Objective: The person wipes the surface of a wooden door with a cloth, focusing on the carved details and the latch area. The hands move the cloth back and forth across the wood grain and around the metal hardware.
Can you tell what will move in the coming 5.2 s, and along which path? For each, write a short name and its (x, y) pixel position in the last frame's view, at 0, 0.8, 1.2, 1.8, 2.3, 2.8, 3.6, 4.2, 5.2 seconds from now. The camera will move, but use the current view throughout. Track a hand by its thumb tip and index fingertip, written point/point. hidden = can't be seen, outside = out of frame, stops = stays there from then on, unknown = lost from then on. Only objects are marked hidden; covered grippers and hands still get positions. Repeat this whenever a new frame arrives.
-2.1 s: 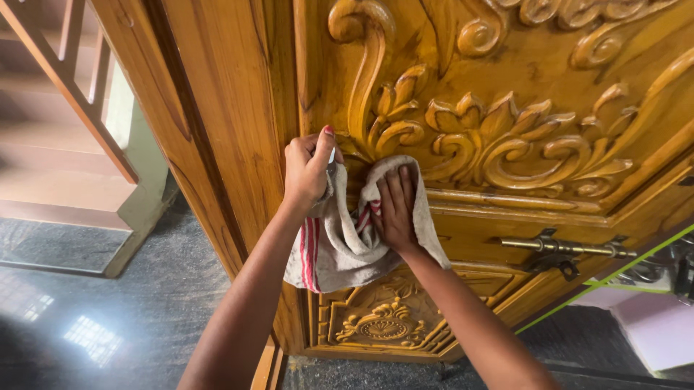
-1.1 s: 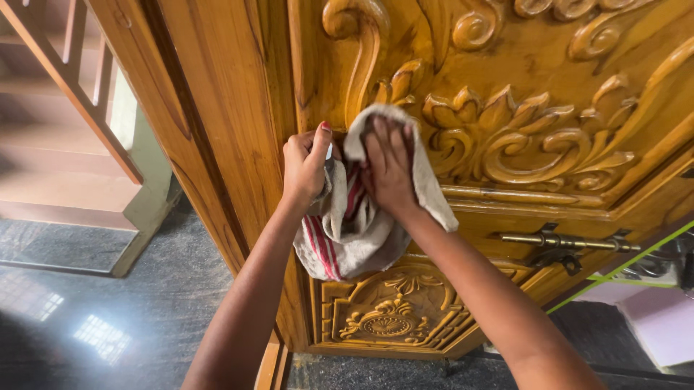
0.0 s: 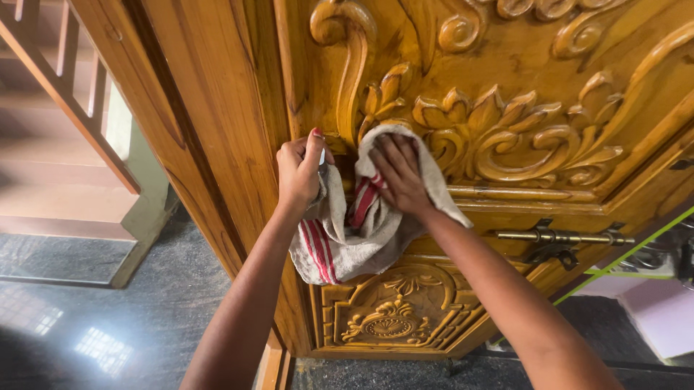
beige cloth with red stripes: (369, 217) (397, 196) (385, 223) (371, 228) (380, 235) (398, 232) (368, 232) (397, 224) (397, 201)
small spray bottle with white cap: (321, 161) (357, 156) (359, 170) stops
left hand: (318, 132)/(328, 160) (359, 125)/(366, 161) (363, 141)/(366, 171) stops
right hand: (374, 177)/(376, 146) (406, 138)/(416, 100) (403, 187)/(417, 155) (379, 192)/(385, 163) (402, 207)/(406, 179) (431, 194)/(430, 166) (383, 203)/(391, 176) (427, 173)/(441, 143) (399, 141)/(418, 99)

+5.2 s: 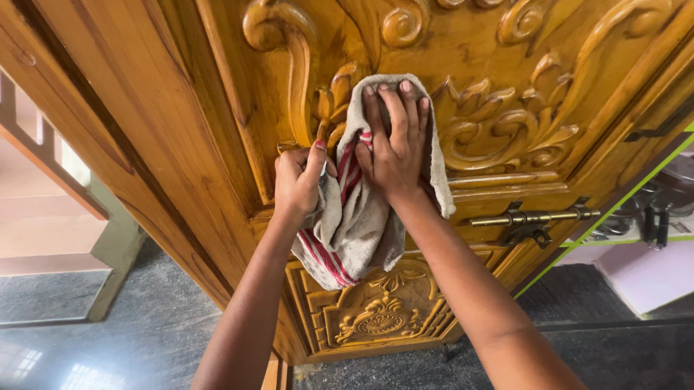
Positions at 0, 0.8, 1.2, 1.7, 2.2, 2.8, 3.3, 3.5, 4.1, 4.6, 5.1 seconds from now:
beige cloth with red stripes: (363, 200) (374, 204) (374, 217) (397, 202) (433, 203) (440, 201) (436, 197) (435, 197) (424, 200) (410, 209) (418, 187)
small spray bottle with white cap: (323, 173) (320, 173) (321, 172) (319, 157) (443, 132) (438, 129) (425, 124) (421, 123) (400, 125) (390, 133) (392, 137)
left hand: (322, 143)/(330, 171) (319, 145)/(327, 172) (321, 143)/(329, 170) (319, 127)/(334, 159) (447, 93)/(452, 140) (438, 92)/(443, 132) (423, 90)/(434, 128) (418, 90)/(429, 128) (395, 92)/(407, 130) (395, 95)/(398, 141) (398, 98)/(397, 144)
right hand: (358, 140)/(371, 95) (387, 141)/(402, 94) (411, 146)/(421, 121) (469, 123)/(469, 112) (470, 147)/(482, 128) (470, 151)/(482, 131) (468, 149)/(480, 132) (469, 149)/(481, 130) (468, 149)/(480, 128) (449, 160)/(461, 129) (440, 109)/(451, 71)

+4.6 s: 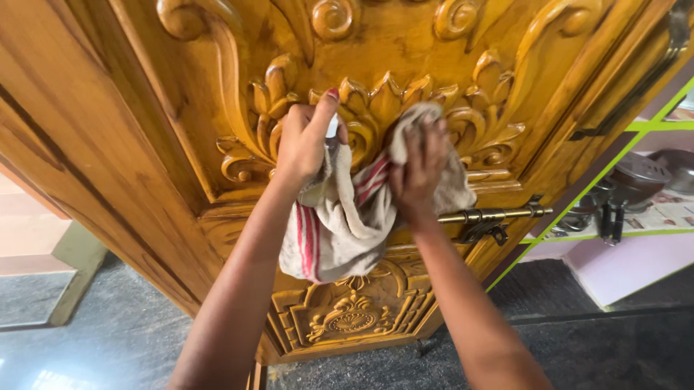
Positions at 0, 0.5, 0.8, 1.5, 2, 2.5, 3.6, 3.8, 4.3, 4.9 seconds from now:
beige cloth with red stripes: (360, 208) (364, 186) (352, 204) (345, 215) (352, 193) (367, 195) (368, 203) (359, 216) (386, 206) (365, 224)
small spray bottle with white cap: (332, 131) (333, 135) (332, 136) (336, 138) (340, 134) (338, 139) (339, 149) (338, 148) (337, 152) (339, 145)
left hand: (331, 92)/(342, 139) (334, 95)/(342, 141) (333, 95)/(343, 141) (334, 98)/(346, 145) (340, 99)/(346, 138) (339, 97)/(344, 144) (344, 103)/(346, 144) (345, 104)/(345, 145) stops
right hand: (401, 157)/(411, 125) (385, 106)/(391, 67) (373, 138)/(370, 109) (375, 141)/(372, 114) (351, 105)/(347, 76) (386, 101)/(382, 84) (435, 130)/(435, 98) (414, 149)/(408, 126) (456, 109)/(452, 94) (416, 184)/(419, 157)

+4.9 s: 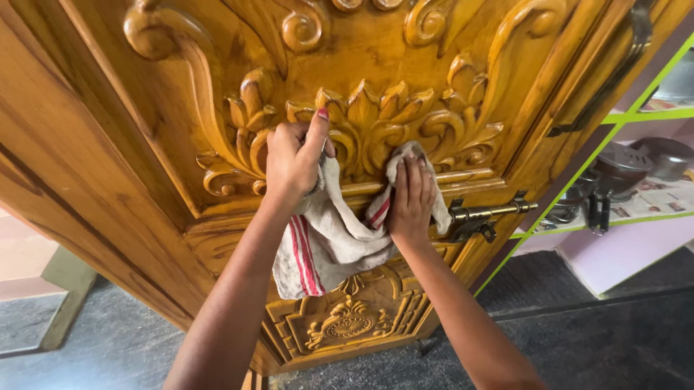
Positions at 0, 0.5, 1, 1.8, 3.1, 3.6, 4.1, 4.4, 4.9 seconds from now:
beige cloth with red stripes: (352, 227) (349, 230) (342, 238) (319, 262) (271, 228) (270, 229) (242, 251) (232, 262) (246, 268)
small spray bottle with white cap: (322, 151) (323, 157) (309, 161) (242, 212) (184, 200) (197, 207) (191, 215) stops
left hand: (323, 114)/(328, 151) (325, 113)/(330, 151) (303, 125)/(316, 161) (225, 181)/(258, 211) (167, 167)/(203, 197) (180, 178)/(208, 203) (179, 182)/(206, 212) stops
right hand: (402, 185)/(403, 158) (399, 189)/(403, 163) (398, 184)/(400, 162) (344, 193)/(340, 166) (248, 157)/(235, 116) (250, 155)/(241, 112) (229, 196)/(209, 169) (224, 216)/(209, 187) (275, 221)/(244, 207)

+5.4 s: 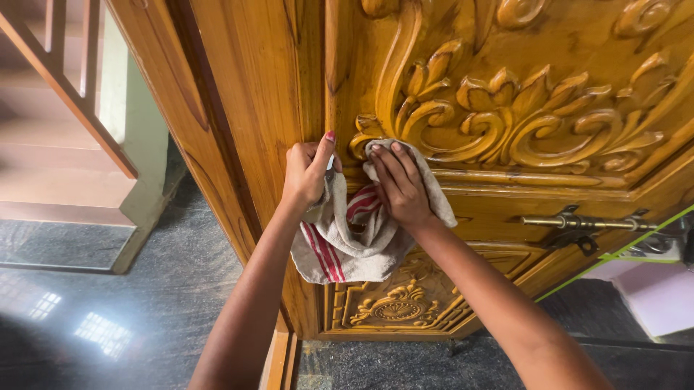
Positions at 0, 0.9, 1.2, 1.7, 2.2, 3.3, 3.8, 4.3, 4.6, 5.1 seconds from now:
beige cloth with red stripes: (363, 222) (367, 226) (355, 224) (363, 229) (353, 235) (340, 233) (306, 235) (315, 223) (319, 227) (312, 236)
small spray bottle with white cap: (330, 167) (329, 165) (329, 165) (329, 164) (330, 167) (326, 168) (311, 167) (310, 166) (315, 170) (313, 174)
left hand: (331, 134)/(337, 168) (329, 130)/(336, 166) (330, 130)/(336, 166) (331, 130)/(337, 166) (331, 133)/(336, 167) (329, 134)/(334, 167) (318, 133)/(321, 169) (317, 132)/(321, 169) (320, 138)/(323, 174) (319, 142)/(322, 176)
right hand: (380, 178)/(374, 154) (369, 173)/(359, 151) (369, 177)/(360, 153) (390, 171)/(373, 153) (396, 194)/(382, 169) (356, 191)/(350, 167) (338, 187)/(345, 158) (366, 171)/(351, 131) (367, 179)/(357, 142) (373, 212)/(386, 193)

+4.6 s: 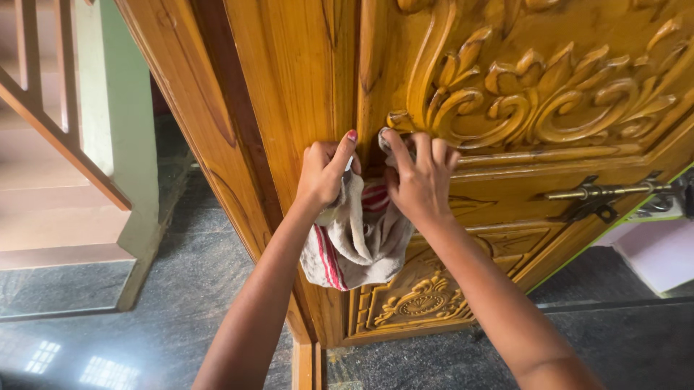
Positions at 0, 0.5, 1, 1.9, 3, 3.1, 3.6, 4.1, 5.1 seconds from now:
beige cloth with red stripes: (358, 225) (350, 235) (375, 243) (400, 152) (379, 176) (378, 180) (374, 194) (370, 208) (426, 215)
small spray bottle with white cap: (348, 168) (346, 172) (347, 171) hidden (350, 174) (349, 175) (348, 174) (346, 174) (381, 180)
left hand: (352, 134)/(354, 171) (351, 139)/(353, 174) (350, 138)/(352, 173) (353, 144)/(353, 168) (354, 146)/(355, 171) (354, 147)/(356, 169) (351, 145)/(356, 170) (347, 142)/(353, 170) (368, 151)/(387, 177)
right hand: (395, 170)/(384, 135) (403, 204)/(413, 183) (466, 230)/(472, 226) (388, 40)/(397, 29) (375, 106)/(403, 59) (376, 113)/(400, 69) (373, 136)/(397, 94) (366, 167)/(375, 131) (420, 179)/(410, 160)

